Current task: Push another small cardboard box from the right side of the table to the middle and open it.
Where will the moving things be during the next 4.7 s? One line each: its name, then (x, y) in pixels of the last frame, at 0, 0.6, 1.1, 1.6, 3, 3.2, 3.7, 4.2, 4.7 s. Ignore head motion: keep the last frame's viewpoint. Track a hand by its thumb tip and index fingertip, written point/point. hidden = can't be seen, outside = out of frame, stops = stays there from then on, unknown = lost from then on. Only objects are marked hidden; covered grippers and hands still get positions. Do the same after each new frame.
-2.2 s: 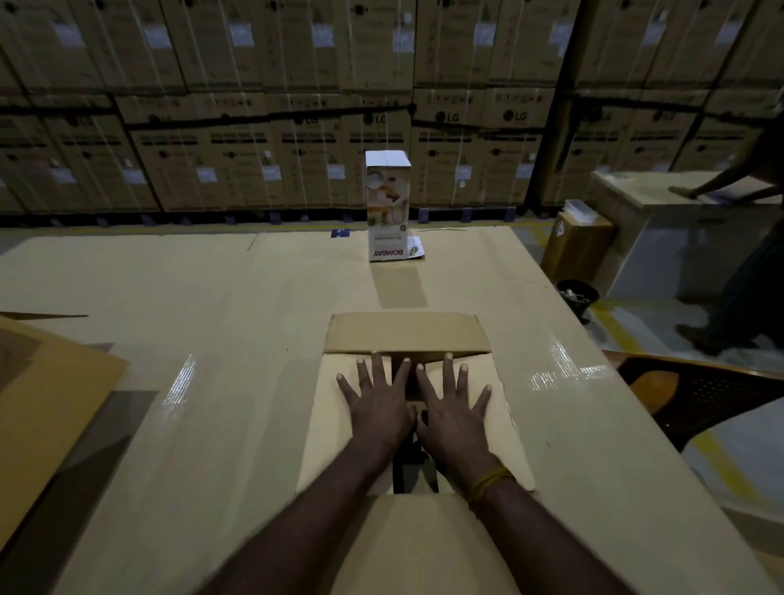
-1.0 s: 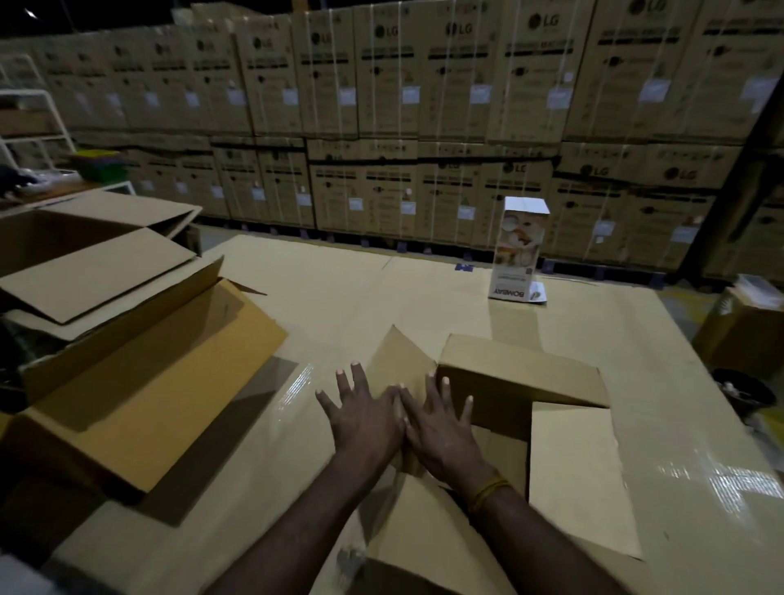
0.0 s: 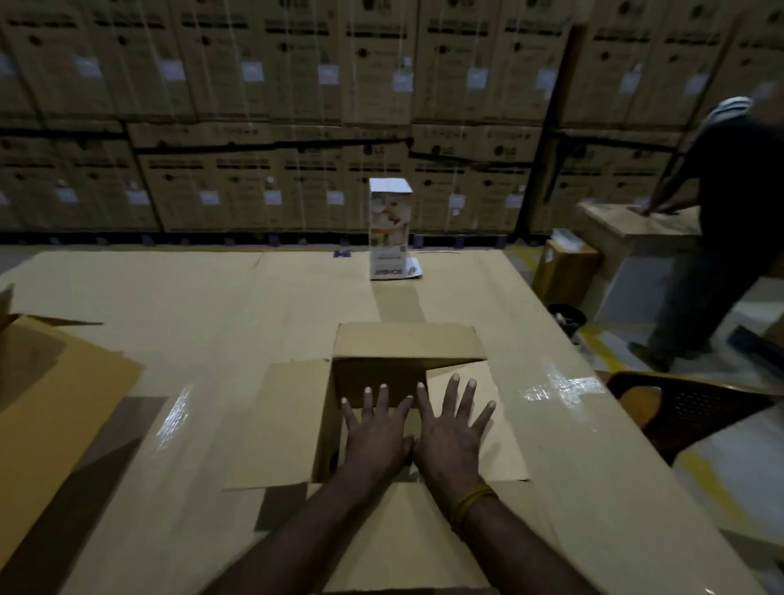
small brown cardboard box: (394, 436) (402, 436) (411, 434) (422, 431) (432, 443) (428, 447) (420, 452) (426, 433) (428, 434)
left hand: (412, 433)/(406, 391) (439, 407)/(438, 384) (530, 417)/(513, 367) (536, 428)/(533, 394) (490, 453)/(482, 431) (445, 480)/(430, 451) (411, 520)/(397, 467) (420, 539)/(411, 480) (414, 528)/(407, 478)
right hand: (410, 431)/(425, 375) (447, 426)/(463, 378) (518, 411)/(522, 362) (545, 419)/(554, 391) (500, 453)/(497, 427) (471, 488)/(478, 447) (452, 530)/(466, 460) (448, 538)/(461, 468) (448, 538)/(463, 478)

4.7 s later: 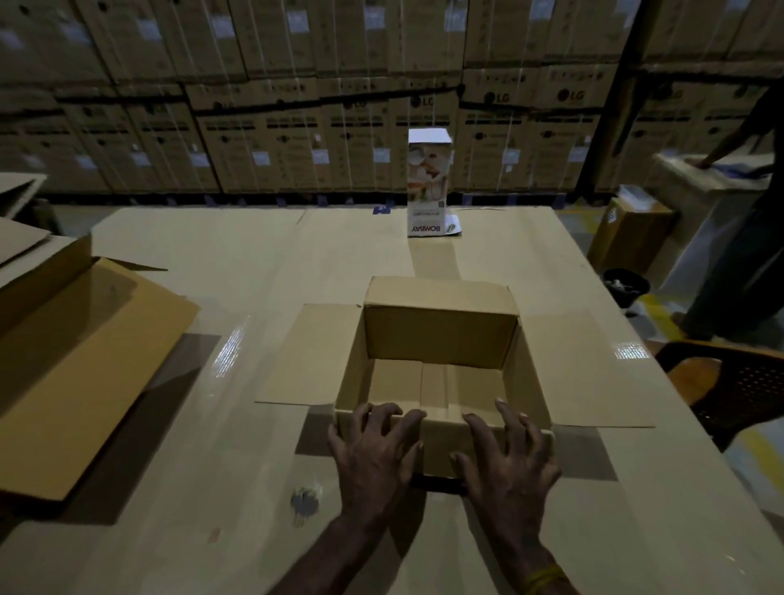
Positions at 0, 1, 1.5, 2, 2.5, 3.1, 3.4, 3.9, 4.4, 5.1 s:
small brown cardboard box: (439, 378) outside outside outside outside outside outside outside outside outside
left hand: (419, 459)/(414, 415) outside outside outside outside outside outside outside outside outside
right hand: (453, 471)/(470, 420) outside outside outside outside outside outside outside outside outside

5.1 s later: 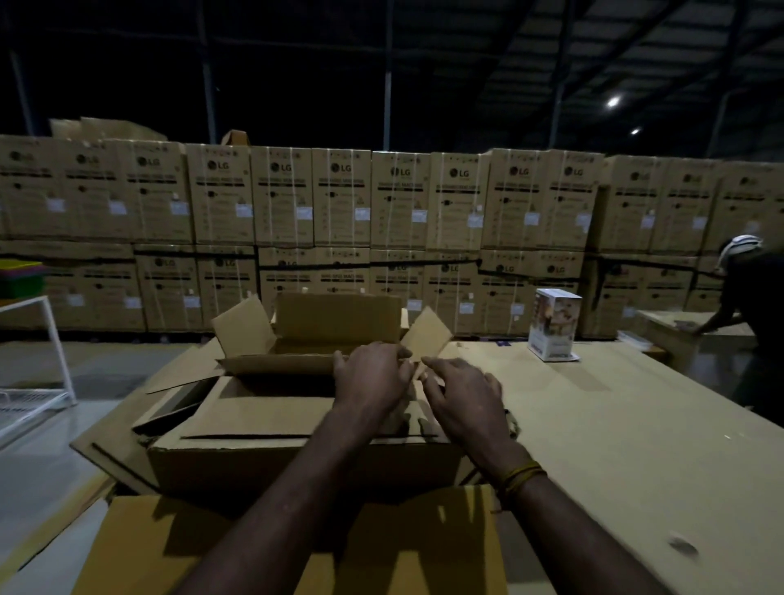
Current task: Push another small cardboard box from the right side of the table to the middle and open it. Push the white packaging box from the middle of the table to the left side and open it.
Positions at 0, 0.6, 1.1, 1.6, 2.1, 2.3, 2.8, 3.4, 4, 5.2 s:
small brown cardboard box: (333, 343) (402, 377) hidden hidden hidden hidden hidden hidden hidden hidden
white Bombay packaging box: (555, 324) (555, 324) (555, 324) (555, 324) (555, 324) (555, 324) (555, 324) (559, 322) (565, 321) (699, 466)
left hand: (410, 358)/(407, 347) (586, 489)/(574, 451) (702, 580)/(687, 530) (677, 483)/(667, 449) (654, 437)/(644, 411) (656, 422)/(644, 398) (654, 382)/(643, 363) (581, 314)/(578, 294) (585, 320)/(583, 306) (745, 425)/(731, 394)
right hand: (426, 370)/(424, 356) (600, 495)/(584, 455) (726, 583)/(702, 535) (700, 489)/(687, 459) (667, 437)/(659, 415) (669, 421)/(661, 401) (663, 383)/(654, 367) (585, 308)/(584, 292) (589, 315)/(588, 305) (754, 425)/(745, 392)

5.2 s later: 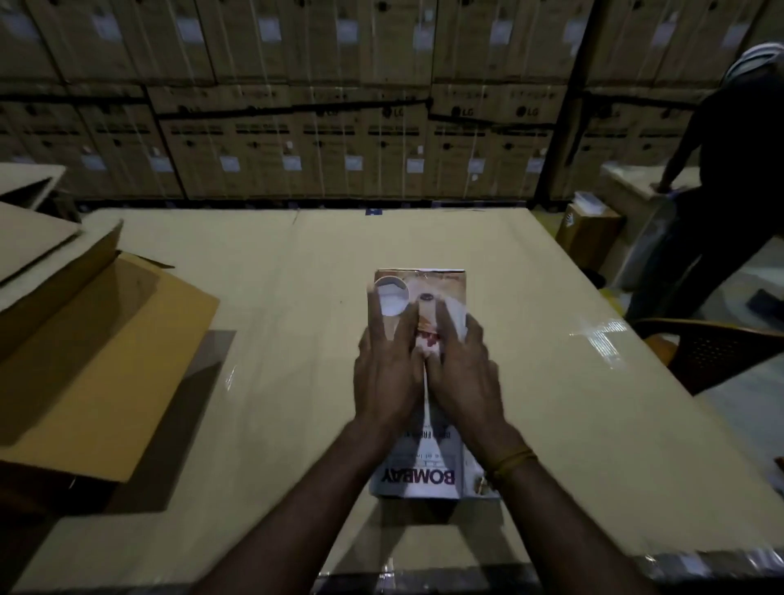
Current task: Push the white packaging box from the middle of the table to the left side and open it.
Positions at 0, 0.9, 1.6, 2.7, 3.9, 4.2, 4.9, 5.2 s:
white Bombay packaging box: (420, 380) (413, 344) (423, 318) (430, 342) (404, 356) stops
left hand: (415, 348)/(415, 303) (414, 391)/(418, 370) (411, 233)/(398, 231) (427, 248)/(433, 234) (409, 279)/(403, 274) (407, 282)/(407, 273) (405, 274)/(409, 257) (420, 287)/(410, 276)
right hand: (430, 347)/(442, 299) (423, 394)/(426, 360) (411, 271)/(447, 226) (442, 269)/(437, 243) (433, 278)/(424, 242) (429, 287)/(421, 239) (421, 277)/(412, 246) (414, 281)/(404, 257)

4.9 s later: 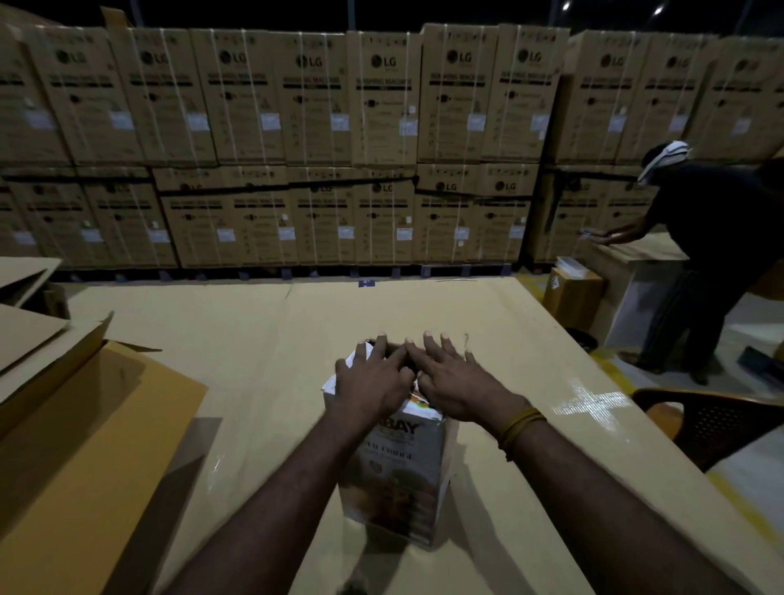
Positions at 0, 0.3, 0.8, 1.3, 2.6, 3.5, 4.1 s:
left hand: (403, 368)/(407, 347) (421, 384)/(409, 369) (409, 390)/(403, 370) (391, 416)/(404, 408) (397, 391)/(396, 362) (364, 368)/(356, 338) (392, 443)/(393, 406)
right hand: (420, 370)/(409, 336) (413, 376)/(402, 349) (425, 397)/(415, 370) (426, 426)/(426, 429) (431, 364)/(429, 341) (460, 370)/(487, 358) (409, 446)/(420, 401)

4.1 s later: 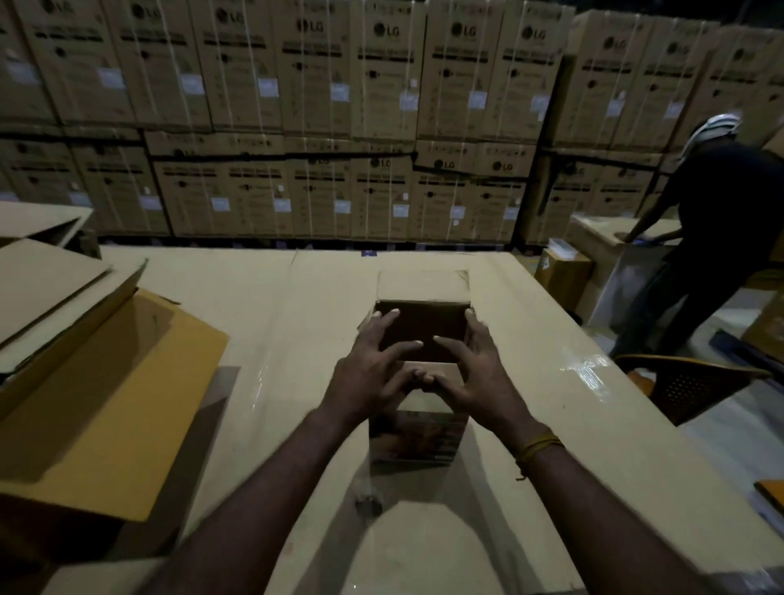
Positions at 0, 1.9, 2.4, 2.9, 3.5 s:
white Bombay packaging box: (418, 380) outside outside outside outside
left hand: (416, 368)/(415, 341) outside outside outside outside
right hand: (429, 372)/(438, 338) outside outside outside outside

